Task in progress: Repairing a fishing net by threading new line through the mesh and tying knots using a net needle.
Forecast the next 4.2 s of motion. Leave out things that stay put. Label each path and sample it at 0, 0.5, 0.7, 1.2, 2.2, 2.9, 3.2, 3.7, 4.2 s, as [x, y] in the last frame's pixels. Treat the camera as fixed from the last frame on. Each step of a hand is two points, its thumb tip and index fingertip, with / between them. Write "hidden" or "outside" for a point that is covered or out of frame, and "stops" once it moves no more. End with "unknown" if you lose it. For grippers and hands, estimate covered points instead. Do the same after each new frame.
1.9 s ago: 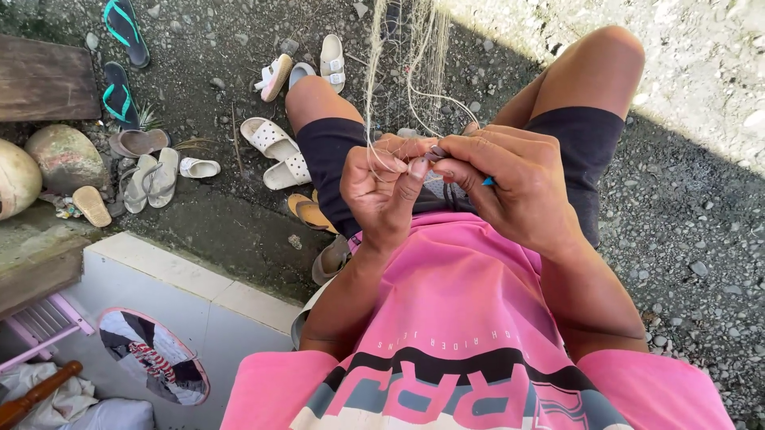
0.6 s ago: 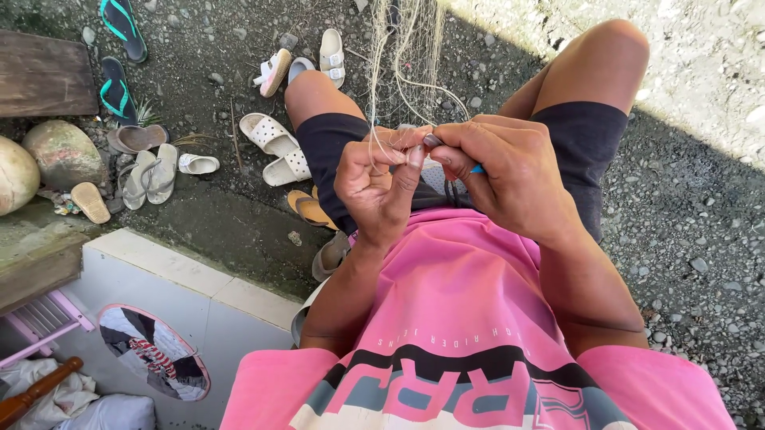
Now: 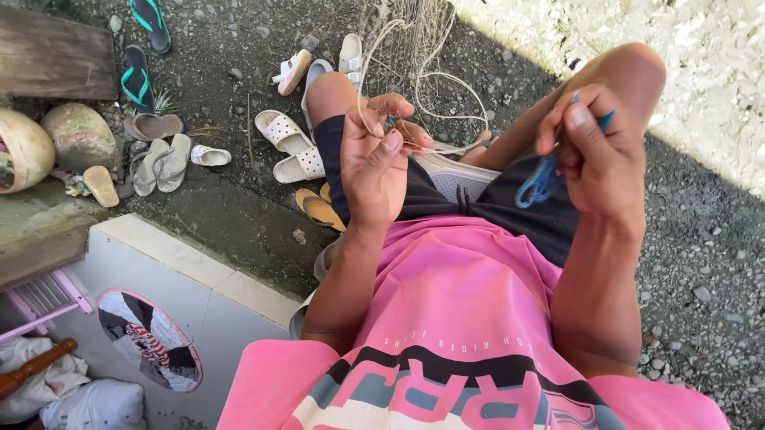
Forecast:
blue-handled scissors: [545, 173] [590, 110] [611, 123] [614, 123] [627, 123] stops
teal net needle: [601, 124] [635, 63] [650, 82] [654, 104] [579, 159] [596, 144] [573, 152] [537, 181] [509, 169]
fishing net with white cord: [412, 66] [407, 60] [409, 55] [428, 57] [489, 87] [453, 86] [457, 82] [433, 72] [418, 67]
left hand: [394, 138]/[379, 139] [388, 132]/[373, 132] [390, 135]/[376, 134] [442, 148]/[406, 132] [516, 166]/[465, 175] [495, 188]/[440, 153] [499, 171]/[439, 161] [464, 158]/[412, 160] [395, 141]/[392, 149]
right hand: [568, 108]/[556, 124] [602, 50]/[586, 60] [645, 65]/[640, 70] [642, 100]/[606, 80] [640, 175]/[572, 141] [677, 158]/[572, 133] [642, 192]/[551, 140] [484, 172]/[488, 148] [456, 134]/[450, 130]

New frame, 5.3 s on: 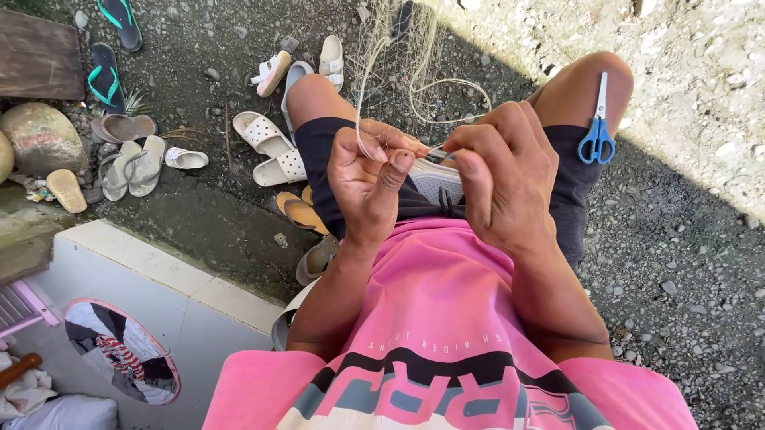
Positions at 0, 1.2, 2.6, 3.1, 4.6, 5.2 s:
blue-handled scissors: [599, 125] [599, 125] [599, 125] [599, 125] [601, 108] [524, 131]
teal net needle: [447, 155] [465, 219] [470, 158] [468, 159] [619, 105] [525, 182]
left hand: [408, 152]/[381, 156] [418, 144]/[388, 146] [421, 149]/[398, 165] [419, 142]/[399, 157] [376, 150]/[356, 151] [381, 155]/[363, 155]
right hand: [465, 165]/[446, 140] [447, 226]/[450, 224] [468, 170]/[463, 145] [434, 154]/[429, 148] [589, 97]/[631, 87] [467, 162]/[460, 154]

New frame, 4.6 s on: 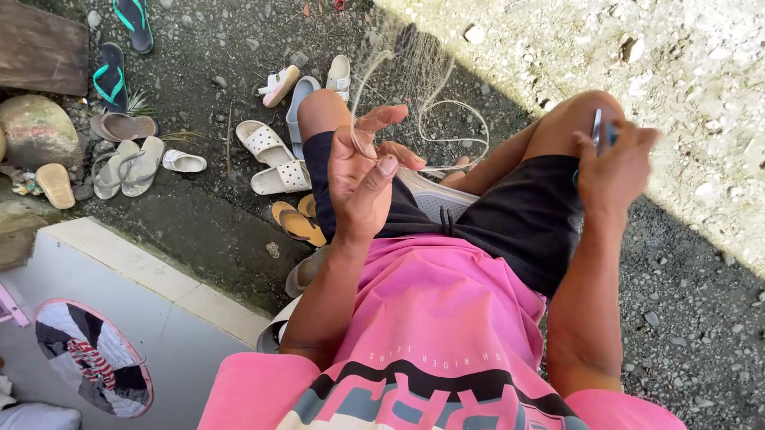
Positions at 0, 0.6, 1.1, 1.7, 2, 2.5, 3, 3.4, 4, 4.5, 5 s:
blue-handled scissors: [595, 137] [522, 152] [434, 170] [543, 161] [578, 158] [585, 167] stops
teal net needle: [611, 136] [530, 197] [485, 188] [512, 176] [603, 134] [685, 135] [618, 153] [591, 170] [531, 168] [502, 206] [524, 203]
fishing net with white cord: [412, 84] [412, 87] [412, 90] [415, 95] [409, 79] [483, 100] [491, 100] [477, 93] [455, 91] [442, 93] [426, 96]
left hand: [389, 159]/[371, 159] [394, 165]/[377, 163] [406, 169]/[389, 162] [405, 160]/[389, 156] [385, 147]/[370, 145] [506, 188]/[457, 160] [523, 167]/[468, 165] [480, 172]/[442, 166] [460, 172]/[423, 163] [445, 180]/[412, 160] [432, 177]/[396, 155]
right hand: [583, 127]/[621, 121] [476, 176]/[470, 168] [433, 186]/[438, 169] [493, 143]/[478, 142] [590, 121]/[595, 128] outside/[681, 93] [736, 182]/[590, 142] [689, 195]/[565, 167] [592, 169]/[542, 177] [460, 186]/[455, 164] [466, 166]/[464, 163]

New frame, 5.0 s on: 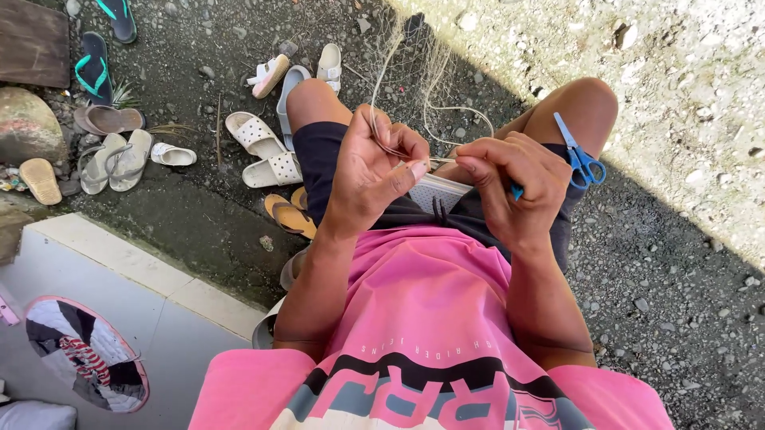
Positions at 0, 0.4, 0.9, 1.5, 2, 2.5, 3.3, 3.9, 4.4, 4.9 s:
teal net needle: [515, 190] [497, 173] [482, 170] [478, 183] [472, 181] [466, 187] [477, 174] [491, 173] [452, 140] [405, 212]
fishing net with white cord: [416, 81] [403, 79] [417, 84] [397, 76] [391, 76] [389, 77] [396, 76] [402, 80] [408, 79] [421, 77]
left hand: [423, 165]/[386, 143] [399, 157]/[381, 153] [421, 171]/[400, 155] [382, 142]/[363, 141] [376, 143]/[357, 142] [374, 140]/[357, 139] [390, 134]/[376, 137] [396, 133]/[380, 134] [409, 159]/[389, 154] [416, 165]/[398, 159]
right hand: [456, 153]/[455, 150] [438, 151]/[441, 147] [433, 137]/[439, 132] [462, 191]/[450, 168] [472, 191]/[455, 171] [475, 187]/[453, 179] [480, 185]/[461, 176] [500, 157]/[464, 174] [443, 145]/[458, 141] [395, 257]/[442, 229]

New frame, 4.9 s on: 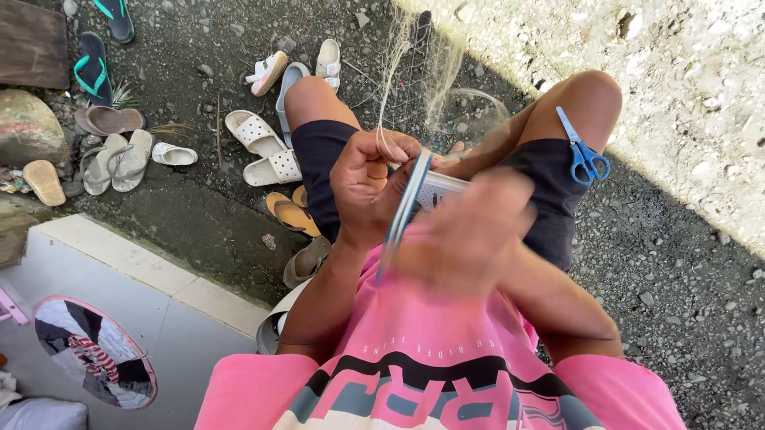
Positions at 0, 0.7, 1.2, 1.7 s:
teal net needle: [404, 213] [442, 174] [435, 174] [454, 170]
right hand: [395, 259]/[442, 229] [434, 185]/[459, 142] [429, 185]/[452, 132] [435, 174]/[438, 147]

